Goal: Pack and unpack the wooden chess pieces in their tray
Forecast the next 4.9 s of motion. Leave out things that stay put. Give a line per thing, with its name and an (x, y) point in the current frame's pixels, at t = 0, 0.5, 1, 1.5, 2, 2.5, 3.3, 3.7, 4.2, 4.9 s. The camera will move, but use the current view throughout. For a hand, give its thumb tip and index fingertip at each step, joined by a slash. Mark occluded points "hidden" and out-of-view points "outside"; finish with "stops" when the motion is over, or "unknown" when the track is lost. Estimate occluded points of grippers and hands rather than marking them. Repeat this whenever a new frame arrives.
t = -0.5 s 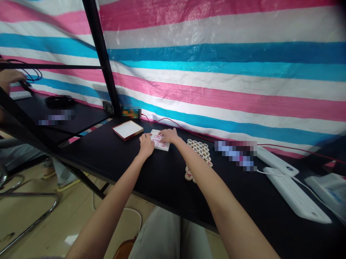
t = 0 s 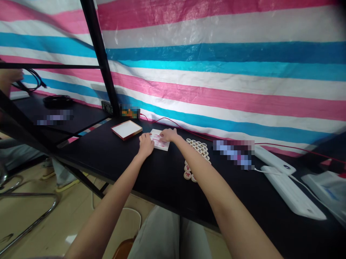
round wooden chess piece with red character: (187, 175) (187, 175) (187, 175) (187, 175) (187, 175) (167, 149) (153, 144) stops
right hand: (159, 141)/(160, 137) (163, 136)/(163, 138) (165, 134)/(164, 133) (194, 181)/(188, 173) (188, 180)/(185, 175) (166, 153)/(165, 149) (154, 144)/(155, 144) (157, 143)/(156, 144) (197, 181)/(194, 176) (190, 179)/(190, 173)

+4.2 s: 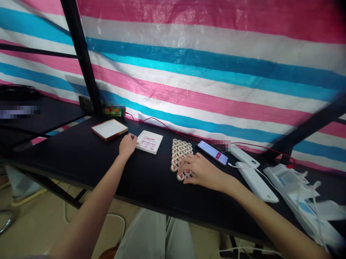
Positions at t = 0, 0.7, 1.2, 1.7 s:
round wooden chess piece with red character: (181, 176) (176, 177) (143, 144) (142, 145)
right hand: (183, 180)/(179, 175) (176, 178)/(176, 173) (142, 141)/(151, 143) (145, 147)/(144, 144)

